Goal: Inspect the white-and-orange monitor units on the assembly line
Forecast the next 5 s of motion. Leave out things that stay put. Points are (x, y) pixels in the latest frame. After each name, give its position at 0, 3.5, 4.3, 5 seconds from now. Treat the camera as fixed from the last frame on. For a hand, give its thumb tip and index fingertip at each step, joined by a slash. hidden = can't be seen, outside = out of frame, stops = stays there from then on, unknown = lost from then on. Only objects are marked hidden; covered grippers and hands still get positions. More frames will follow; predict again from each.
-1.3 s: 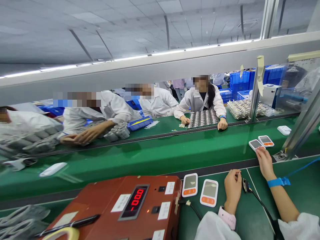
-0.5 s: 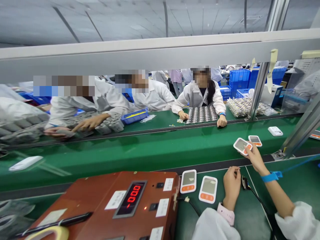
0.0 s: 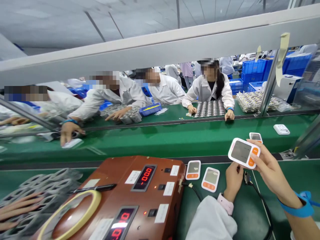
white-and-orange monitor unit: (255, 138) (217, 146) (261, 151) (263, 152)
right hand: (251, 155)/(248, 139) (217, 144)/(217, 143) (272, 149)/(265, 134) (272, 149)/(264, 137)

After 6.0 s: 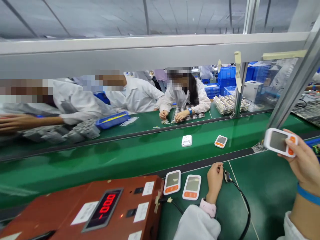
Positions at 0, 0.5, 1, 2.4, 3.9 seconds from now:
white-and-orange monitor unit: (221, 141) (221, 141) (221, 141) (229, 152) (223, 159)
right hand: (285, 140)/(284, 131) (306, 154)/(311, 147) unknown

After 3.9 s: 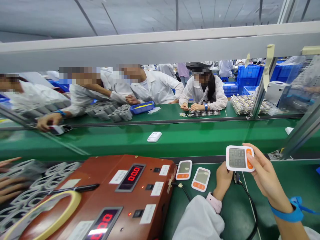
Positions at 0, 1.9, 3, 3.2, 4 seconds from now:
white-and-orange monitor unit: (239, 159) (250, 156) hidden hidden hidden
right hand: (248, 154)/(243, 146) (259, 151)/(256, 144) unknown

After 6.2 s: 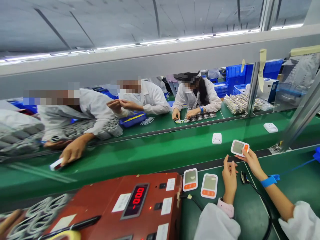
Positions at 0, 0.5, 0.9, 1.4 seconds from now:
white-and-orange monitor unit: (239, 148) (254, 154) (253, 155) (251, 154)
left hand: (233, 161)/(229, 155) (233, 161)/(229, 156) (231, 161)/(235, 164) (230, 162)/(236, 168)
right hand: (242, 149)/(239, 146) (242, 156)/(238, 154) stops

